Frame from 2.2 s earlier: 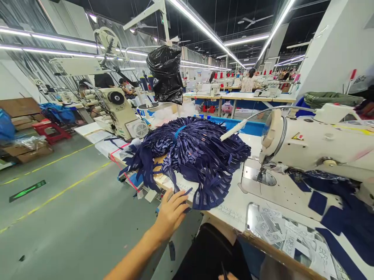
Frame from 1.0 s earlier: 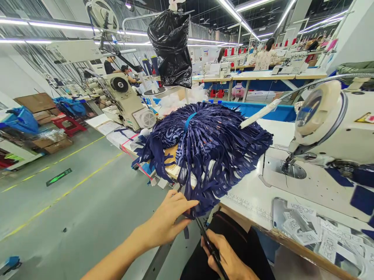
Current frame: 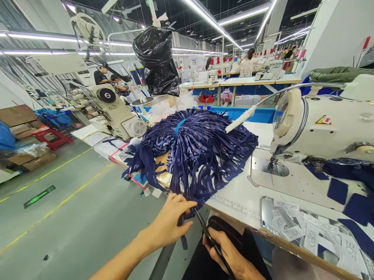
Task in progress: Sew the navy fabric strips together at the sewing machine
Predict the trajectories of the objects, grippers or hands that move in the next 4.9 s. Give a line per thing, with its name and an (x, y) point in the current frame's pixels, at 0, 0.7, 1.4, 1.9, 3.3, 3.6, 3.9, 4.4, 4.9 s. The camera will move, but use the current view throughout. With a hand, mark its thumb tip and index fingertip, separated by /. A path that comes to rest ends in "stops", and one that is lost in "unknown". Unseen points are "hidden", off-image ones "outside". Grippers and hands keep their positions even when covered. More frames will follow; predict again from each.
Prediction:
black scissors: (209, 238) (211, 236) (210, 239) (209, 238) (209, 242) (213, 245) (213, 245) (212, 234) (209, 230)
left hand: (187, 221)/(197, 209) (185, 215)/(197, 200) (184, 220)/(195, 205) (187, 213)/(193, 207) (178, 222)/(186, 210) (179, 223)/(190, 210) (189, 223)/(194, 222) (192, 217)/(191, 221) (183, 204)/(185, 193)
right hand: (211, 252)/(207, 254) (208, 245)/(209, 248) (207, 248)/(212, 251) (207, 247)/(213, 250) (209, 256)/(210, 256) (214, 257)/(217, 257) (205, 254)/(213, 257) (216, 250)/(211, 252) (204, 243)/(208, 242)

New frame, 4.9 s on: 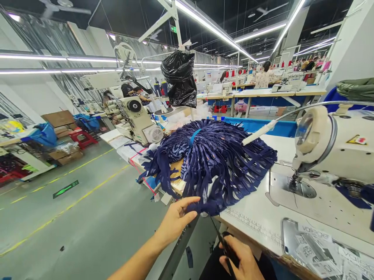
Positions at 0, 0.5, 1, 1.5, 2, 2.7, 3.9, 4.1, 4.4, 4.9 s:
black scissors: (224, 244) (220, 244) (217, 241) (219, 244) (224, 252) (239, 265) (221, 251) (224, 253) (224, 247) (225, 238)
left hand: (200, 211)/(201, 200) (195, 218)/(196, 201) (196, 218)/(198, 201) (197, 217)/(199, 203) (196, 215)/(200, 211) (204, 233)/(205, 242) (199, 228)/(210, 214) (202, 217)/(204, 220) (204, 220)/(203, 223) (204, 212)/(215, 202)
right hand: (219, 257)/(222, 258) (214, 253)/(223, 253) (212, 251)/(223, 253) (213, 252)/(228, 258) (222, 272)/(228, 267) outside/(227, 274) (218, 258)/(218, 264) (216, 265)/(223, 270) (223, 258)/(221, 263) (224, 248)/(221, 253)

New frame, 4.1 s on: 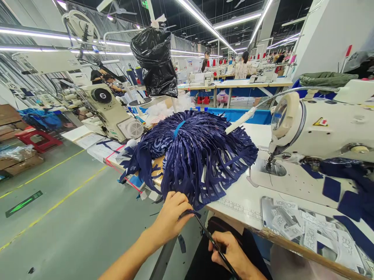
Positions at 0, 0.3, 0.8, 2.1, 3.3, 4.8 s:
black scissors: (212, 241) (212, 236) (212, 227) (213, 227) (214, 248) (222, 226)
left hand: (190, 211)/(191, 214) (191, 214)/(191, 218) (191, 206)/(201, 195) (195, 202)/(200, 203) (181, 226)/(177, 225) (201, 202)/(210, 187)
right hand: (205, 254)/(212, 256) (211, 248)/(210, 251) (212, 238)/(210, 241) (213, 239)/(211, 243) (219, 258)/(206, 258) (224, 232)/(213, 236)

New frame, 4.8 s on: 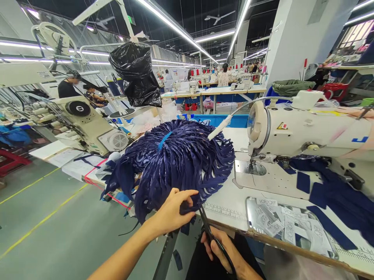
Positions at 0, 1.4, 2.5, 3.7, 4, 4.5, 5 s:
black scissors: (210, 236) (196, 267) (206, 250) (207, 262) (206, 249) (212, 240) (196, 277)
tied bundle of navy fabric strips: (171, 159) (164, 168) (167, 162) (166, 163) (166, 164) (166, 162) (166, 169)
left hand: (188, 213)/(197, 196) (157, 241)/(163, 243) (175, 233)/(180, 226) (171, 252)/(173, 252) (186, 231)/(195, 219) (191, 220)/(196, 223) (157, 272)/(163, 261)
right hand: (211, 241)/(203, 247) outside (213, 260)/(200, 260) (210, 274)/(201, 269) (212, 265)/(203, 265) (217, 251)/(205, 254) outside

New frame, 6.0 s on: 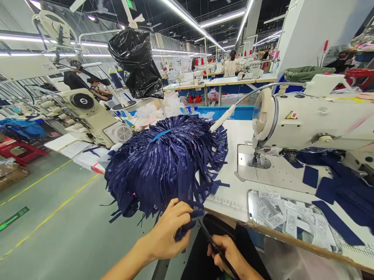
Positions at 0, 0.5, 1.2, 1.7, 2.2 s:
black scissors: (213, 244) (212, 229) (212, 258) (214, 245) (219, 244)
left hand: (184, 231)/(187, 233) (197, 208)/(203, 206) (182, 239)/(188, 244) (187, 222)/(191, 221) (198, 217)/(205, 221)
right hand: (217, 264)/(210, 260) (216, 242)/(209, 243) outside/(205, 272) (221, 261)/(209, 259) (217, 260)/(218, 254)

